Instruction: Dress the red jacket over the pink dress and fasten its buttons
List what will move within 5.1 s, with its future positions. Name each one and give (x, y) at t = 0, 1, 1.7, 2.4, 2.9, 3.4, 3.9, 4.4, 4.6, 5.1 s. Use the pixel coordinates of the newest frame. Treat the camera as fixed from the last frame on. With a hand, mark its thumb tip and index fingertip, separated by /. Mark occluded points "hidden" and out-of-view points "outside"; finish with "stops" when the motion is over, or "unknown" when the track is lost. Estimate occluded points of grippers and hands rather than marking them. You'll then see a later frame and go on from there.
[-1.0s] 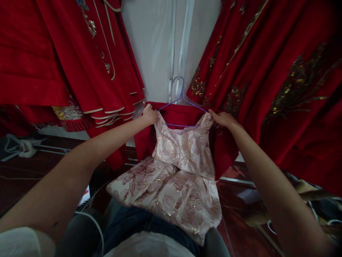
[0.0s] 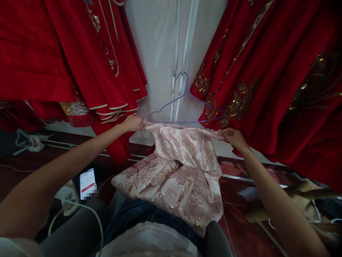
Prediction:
left hand: (145, 124)/(141, 128) (182, 136)/(180, 136) (184, 136)/(182, 138) (139, 118)/(138, 118) (136, 117)/(136, 117) (140, 114)/(139, 116) (141, 114)/(138, 116) (141, 119)/(137, 123) (139, 114)/(136, 117) (136, 116)/(133, 119)
right hand: (219, 129)/(222, 133) (232, 129)/(232, 130) (211, 106)/(209, 106) (210, 107)/(211, 110) stops

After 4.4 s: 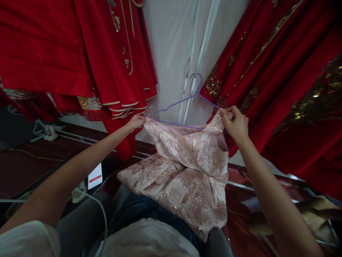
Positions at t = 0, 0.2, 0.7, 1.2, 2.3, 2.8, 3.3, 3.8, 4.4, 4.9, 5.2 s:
pink brocade dress: (184, 169) (184, 169) (184, 168) (184, 169) (183, 168) (184, 170) (187, 172) (170, 178) stops
red jacket with floral buttons: hidden hidden hidden hidden (150, 136) (171, 131) (171, 139) (165, 135) (178, 126) (184, 118) (186, 115)
left hand: (150, 118)/(146, 121) (150, 112)/(146, 115) (146, 115)/(143, 117) (161, 108)/(159, 109) (158, 108)/(159, 109) (197, 85)/(194, 94) (183, 105)/(180, 108) (181, 103)/(176, 109) (176, 113)/(175, 106) (175, 111)/(176, 105) (171, 109)/(173, 103)
right hand: (223, 111)/(224, 113) (224, 110)/(225, 112) (223, 111)/(224, 112) (221, 112)/(223, 114) (220, 111)/(219, 114) (221, 110)/(223, 115) (201, 110)/(203, 112) (195, 114)/(196, 114) (234, 109)/(231, 103) (256, 107)/(251, 105) (238, 125)/(236, 123)

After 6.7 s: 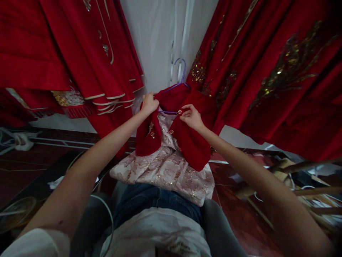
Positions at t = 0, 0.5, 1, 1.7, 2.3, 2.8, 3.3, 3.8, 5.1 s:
red jacket with floral buttons: (180, 127) (180, 124) (176, 122) (175, 120) (174, 120) (176, 122) (174, 121) (172, 116) (176, 119)
left hand: (155, 101)/(158, 96) (163, 111)/(159, 105) (172, 118)/(172, 115) (170, 118)/(173, 116) (173, 115)/(172, 118) (175, 116)/(174, 117) (169, 144)/(168, 133) (165, 142)/(167, 138) (171, 123)/(171, 130)
right hand: (181, 117)/(182, 109) (186, 114)/(189, 113) (174, 115)/(177, 113) (175, 112)/(177, 112) (174, 113)/(174, 108) (176, 113)/(176, 108) (176, 137)/(178, 129) (201, 119)/(201, 120) (172, 125)/(174, 126)

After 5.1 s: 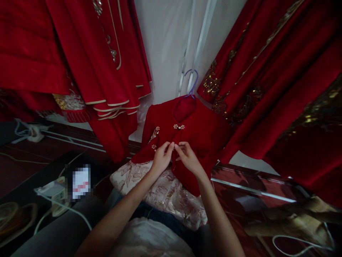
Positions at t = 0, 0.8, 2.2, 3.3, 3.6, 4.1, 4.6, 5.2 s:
red jacket with floral buttons: (181, 138) (181, 137) (175, 134) (178, 137) stops
left hand: (174, 143)/(174, 150) (160, 135)/(157, 131) (161, 131)/(160, 130) (154, 158)/(158, 154) (162, 161)/(167, 156) (157, 158)/(160, 154) (160, 153)/(161, 149) (159, 153)/(160, 149)
right hand: (175, 145)/(178, 145) (175, 147)/(173, 142) (164, 130)/(162, 128) (168, 156)/(167, 152) (181, 149)/(181, 146) (164, 156)/(163, 151) (173, 152)/(174, 146) (164, 152)/(163, 146)

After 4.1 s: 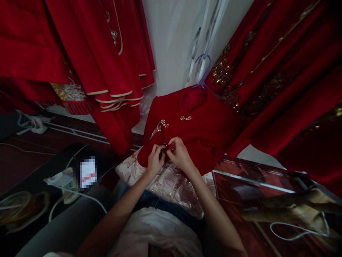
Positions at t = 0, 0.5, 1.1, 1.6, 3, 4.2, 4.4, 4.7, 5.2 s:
left hand: (164, 152)/(166, 148) (166, 147)/(167, 143) (166, 147)/(166, 143) (166, 146)/(167, 142) (167, 146)/(169, 142) (169, 126)/(169, 126) (171, 123)/(170, 125) (175, 122)/(176, 122) (191, 120)/(190, 118)
right hand: (171, 151)/(170, 145) (180, 147)/(181, 141) (171, 146)/(169, 140) (172, 143)/(170, 140) (197, 136)/(196, 133) (210, 136)/(208, 133) stops

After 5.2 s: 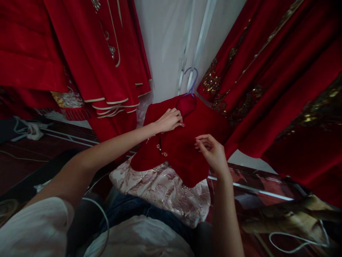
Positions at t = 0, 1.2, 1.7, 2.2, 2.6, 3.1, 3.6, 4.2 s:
pink brocade dress: (164, 186) (164, 186) (169, 165) (171, 165) (172, 165) (170, 165) (168, 170) (171, 176)
red jacket with floral buttons: (178, 138) (175, 136) (180, 111) (182, 114) (148, 130) stops
right hand: (198, 141)/(197, 139) (182, 110)/(186, 106) (213, 115)/(215, 120) (224, 116)/(223, 123) (229, 123)/(224, 120) (235, 128)/(229, 131) (222, 139)/(217, 143) (212, 148)/(213, 156)

